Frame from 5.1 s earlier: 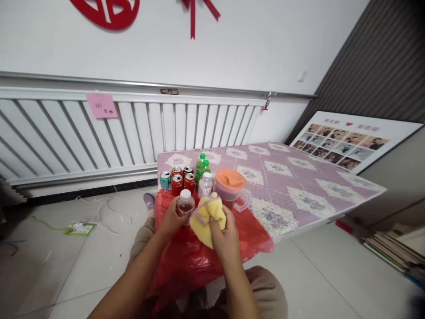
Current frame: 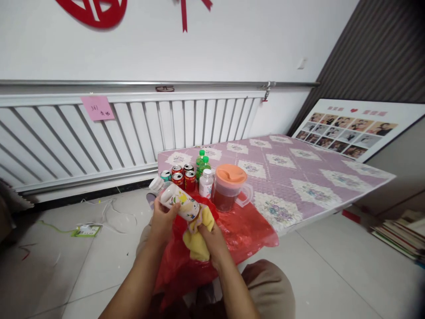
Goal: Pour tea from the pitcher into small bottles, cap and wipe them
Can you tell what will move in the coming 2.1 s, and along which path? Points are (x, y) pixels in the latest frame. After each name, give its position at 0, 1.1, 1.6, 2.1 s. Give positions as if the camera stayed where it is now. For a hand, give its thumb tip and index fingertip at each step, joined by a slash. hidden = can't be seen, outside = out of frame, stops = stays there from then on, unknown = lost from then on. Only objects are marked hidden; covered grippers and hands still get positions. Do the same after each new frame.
small bottle with yellow-and-white label: (177, 199) (192, 206) (231, 218) (298, 202)
yellow cloth: (199, 236) (226, 223) (249, 223) (235, 226)
left hand: (180, 201)/(167, 192) (195, 211)/(184, 198) (229, 233)/(221, 207) (249, 279)/(248, 250)
right hand: (196, 221)/(197, 214) (227, 227)/(227, 213) (217, 242)/(218, 215) (274, 216)/(277, 213)

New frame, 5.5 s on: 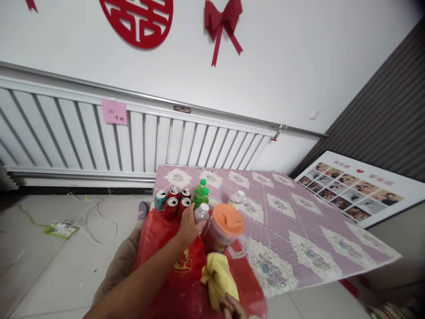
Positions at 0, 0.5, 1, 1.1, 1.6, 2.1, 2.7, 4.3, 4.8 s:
small bottle with pale pink label: (201, 214) (194, 219) (186, 224) (185, 236) (183, 247) stops
white bottle cap: (204, 207) (197, 209) (188, 210) (187, 222) (186, 236) stops

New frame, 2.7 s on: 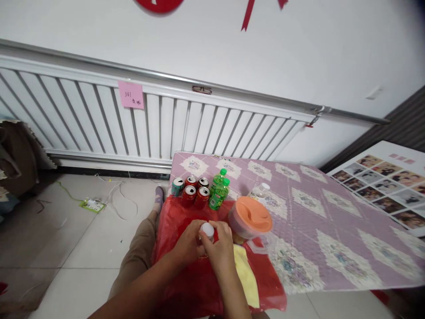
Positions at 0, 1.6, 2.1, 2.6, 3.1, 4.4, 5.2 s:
white bottle cap: (208, 229) (209, 229) (209, 229) (211, 228) (229, 248) (173, 218) (178, 216)
right hand: (204, 230)/(206, 222) (207, 231)/(210, 217) (205, 231)/(211, 215) (208, 228)/(214, 214) (224, 246)/(229, 235) (182, 265)/(183, 261) (206, 287)/(205, 283)

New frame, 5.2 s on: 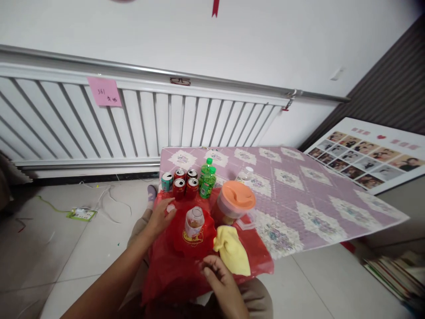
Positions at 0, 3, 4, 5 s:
pitcher with orange lid: (234, 203) (237, 216) (225, 217) (225, 215)
left hand: (173, 210)/(175, 199) (199, 228)/(195, 207) stops
right hand: (201, 266)/(201, 264) (259, 204)/(262, 216) (242, 201)/(256, 214) (240, 197)/(258, 210)

